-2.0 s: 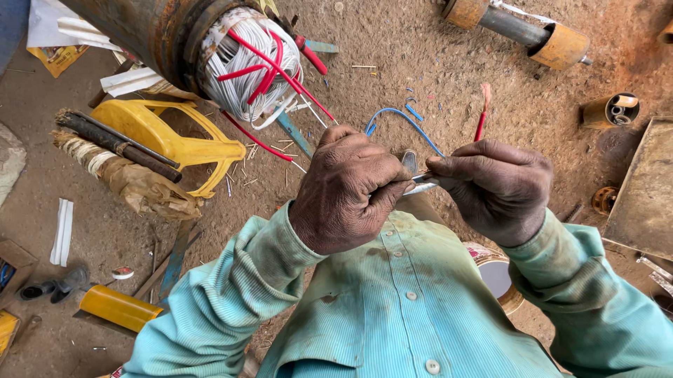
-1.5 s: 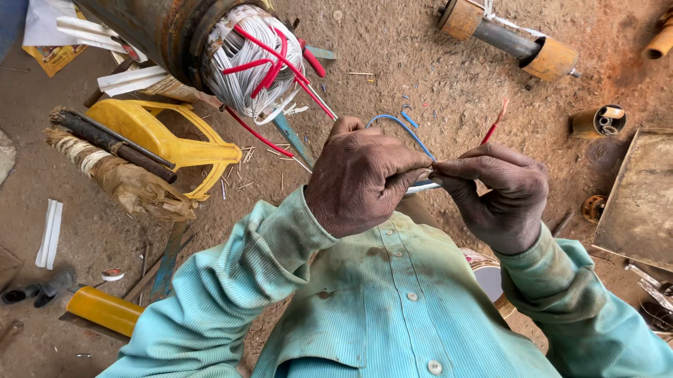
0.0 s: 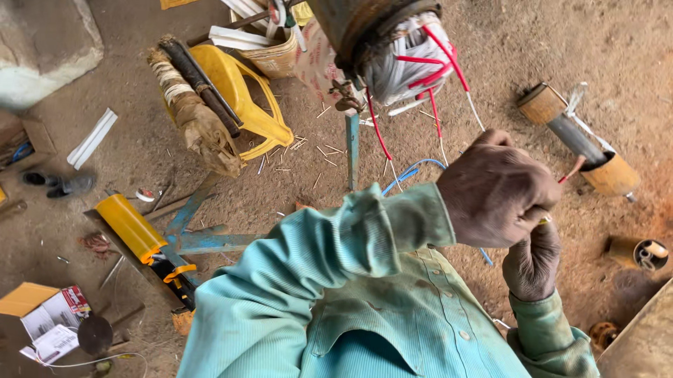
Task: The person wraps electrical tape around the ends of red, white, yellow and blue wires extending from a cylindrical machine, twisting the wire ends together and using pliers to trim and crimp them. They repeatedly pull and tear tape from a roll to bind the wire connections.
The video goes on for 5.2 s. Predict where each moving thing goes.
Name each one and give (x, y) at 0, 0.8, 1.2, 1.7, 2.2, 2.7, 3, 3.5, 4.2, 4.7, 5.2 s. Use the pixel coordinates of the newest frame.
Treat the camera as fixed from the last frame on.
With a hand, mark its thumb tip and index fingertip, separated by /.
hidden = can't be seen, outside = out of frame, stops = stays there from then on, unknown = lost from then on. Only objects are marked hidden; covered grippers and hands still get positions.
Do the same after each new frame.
white tape roll: hidden (222, 53) (232, 21) outside (432, 212) (525, 218) (528, 224) (539, 214) (549, 235) (585, 191) (569, 254)
cable with red, yellow, blue and white wires: (547, 217) (525, 251) (550, 283) (508, 254) (525, 244) (529, 251) (520, 261) (529, 258) (538, 252) (537, 259) (548, 259)
left hand: (543, 214)/(547, 203) (403, 113)/(396, 81) (294, 19)/(274, 0) outside (411, 259)/(431, 219) (507, 238)/(529, 219) (520, 245)/(536, 224) (524, 229)/(536, 212) (544, 270)/(560, 238) (595, 230)/(570, 217) (567, 290)/(592, 240)
right hand: (516, 226)/(525, 202) (522, 244)/(582, 211) (556, 278)/(613, 253) (515, 264)/(553, 235) (557, 234)/(541, 223) (551, 229)/(543, 209) (533, 233)/(541, 221) (555, 238)/(575, 206) (558, 228)/(555, 217) (548, 228)/(560, 229) (575, 229)/(567, 215)

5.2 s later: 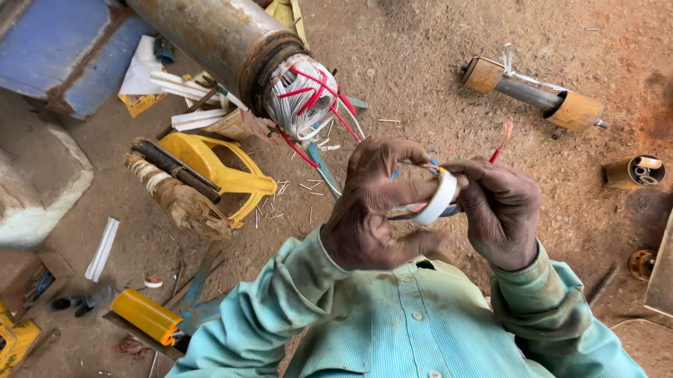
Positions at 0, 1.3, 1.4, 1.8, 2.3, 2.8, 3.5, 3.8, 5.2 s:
white tape roll: (434, 197) (429, 160) (430, 163) (435, 178) (427, 166) (420, 154) (413, 150) (415, 137) (402, 127)
cable with red, yellow, blue and white wires: (452, 208) (440, 201) (438, 204) (438, 214) (432, 201) (435, 209) (437, 210) (424, 200) (422, 195)
left hand: (445, 227)/(444, 180) (441, 160)/(427, 172) (431, 158)/(418, 174) (435, 225)/(428, 188) (433, 156)/(419, 171) (436, 190)/(423, 167) (427, 194)/(421, 160) (428, 144)/(415, 160) (422, 168)/(415, 135)
right hand: (460, 176)/(451, 167) (447, 177)/(452, 171) (446, 180)/(449, 170) (444, 187)/(435, 176) (439, 176)/(449, 162) (439, 179)/(438, 171) (443, 180)/(434, 172) (436, 163)/(435, 152) (430, 164)/(421, 152)

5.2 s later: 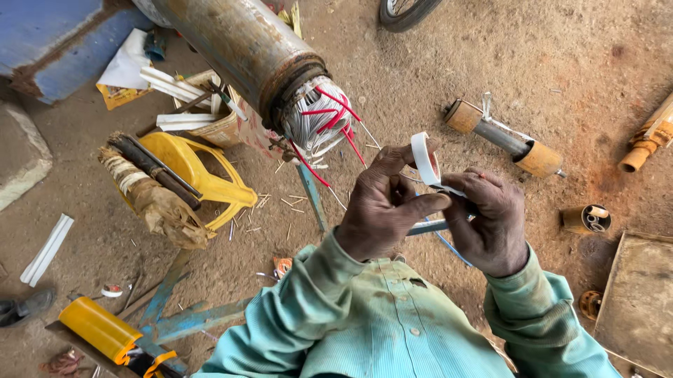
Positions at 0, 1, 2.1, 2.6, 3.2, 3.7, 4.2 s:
white tape roll: (425, 159) (428, 150) (388, 160) (439, 148) (426, 124) (417, 123) (397, 207)
cable with red, yellow, blue and white wires: (434, 224) (430, 229) (427, 234) (427, 240) (428, 233) (461, 240) (461, 230)
left hand: (440, 198)/(435, 167) (443, 175)/(427, 171) (410, 180)/(399, 177) (450, 168)/(429, 170) (441, 148)/(425, 156) (424, 143)/(415, 148) (400, 241)/(405, 221)
right hand: (444, 195)/(436, 183) (438, 185)/(442, 186) (432, 192)/(434, 184) (422, 211)/(430, 183) (461, 210)/(446, 207) (485, 218)/(473, 214) (496, 206)/(533, 175)

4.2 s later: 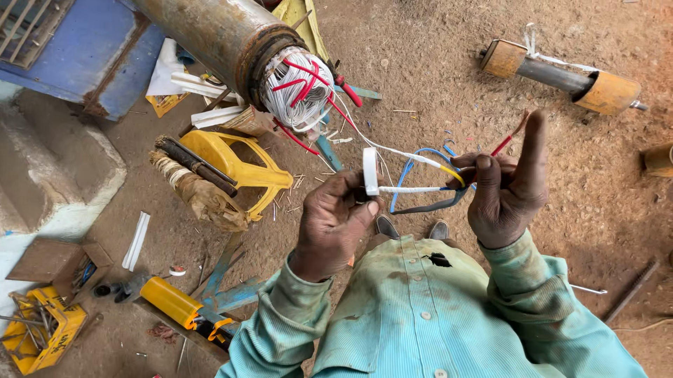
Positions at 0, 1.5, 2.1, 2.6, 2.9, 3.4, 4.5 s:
white tape roll: (370, 171) (432, 168) (441, 197) (436, 139) (414, 185) (431, 122) (417, 162)
cable with red, yellow, blue and white wires: (450, 187) (447, 197) (451, 206) (439, 195) (432, 193) (432, 184) (441, 173)
left hand: (377, 205)/(381, 184) (424, 189)/(430, 176) (434, 220)/(445, 189) (448, 172)/(431, 164) (428, 151)/(407, 167) (443, 163)/(428, 145) (432, 162)/(410, 144)
right hand: (486, 157)/(526, 115) (448, 185)/(448, 163) (451, 176)/(442, 168) (437, 178)/(445, 176) (432, 176)/(436, 165) (432, 168)/(432, 156) (438, 143)/(436, 133)

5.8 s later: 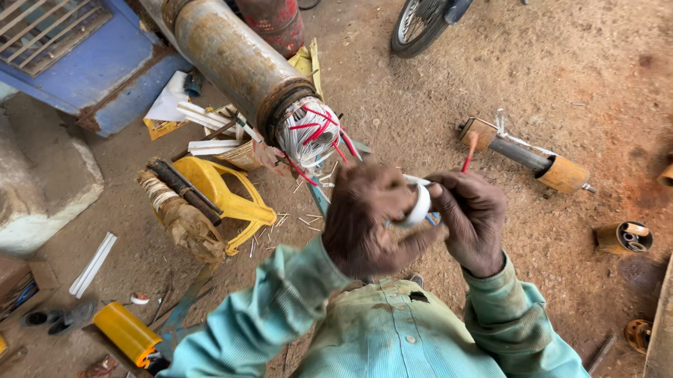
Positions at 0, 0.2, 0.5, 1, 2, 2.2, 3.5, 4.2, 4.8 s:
white tape roll: (415, 204) (435, 167) (412, 191) (419, 146) (408, 197) (404, 194) (396, 154) (394, 148) (393, 149)
cable with red, yellow, blue and white wires: (434, 217) (427, 219) (420, 213) (423, 215) (417, 213) (423, 216) (407, 217) stops
left hand: (436, 220)/(428, 186) (438, 201)/(429, 164) (424, 156)/(404, 170) (431, 179)/(420, 169) (420, 163)/(406, 180) (407, 188)/(392, 181) (413, 161)/(408, 173) (411, 162)/(408, 169) (407, 179)/(405, 157)
right hand: (435, 186)/(429, 178) (429, 192)/(424, 185) (430, 179)/(434, 170) (425, 189)/(426, 175) (422, 185)/(428, 175) (422, 186)/(422, 179) (411, 177)/(415, 173) (413, 178)/(415, 171) (412, 180)/(410, 172)

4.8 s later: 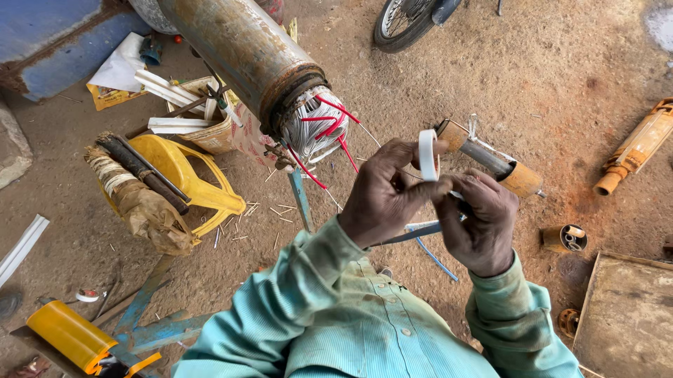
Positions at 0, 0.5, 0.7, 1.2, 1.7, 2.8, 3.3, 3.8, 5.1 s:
white tape roll: (428, 155) (424, 196) (429, 158) (410, 191) (337, 22) (241, 151) (217, 100) hidden hidden
cable with red, yellow, blue and white wires: (429, 226) (443, 221) (431, 225) (435, 225) (421, 226) (426, 231) (435, 243) (431, 213) (407, 213)
left hand: (442, 188)/(438, 165) (427, 197)/(425, 183) (438, 192)/(437, 172) (422, 188)/(419, 175) (382, 54)/(367, 66) (247, 150)/(240, 151) (219, 100)/(209, 86) (311, 330)/(305, 338) outside
right hand: (439, 188)/(438, 180) (444, 181)/(440, 179) (438, 185)/(437, 179) (434, 179)/(431, 178) (433, 185)/(431, 179) (454, 204)/(463, 178) (468, 224)/(473, 203) (453, 180)/(438, 189) (420, 184)/(414, 202)

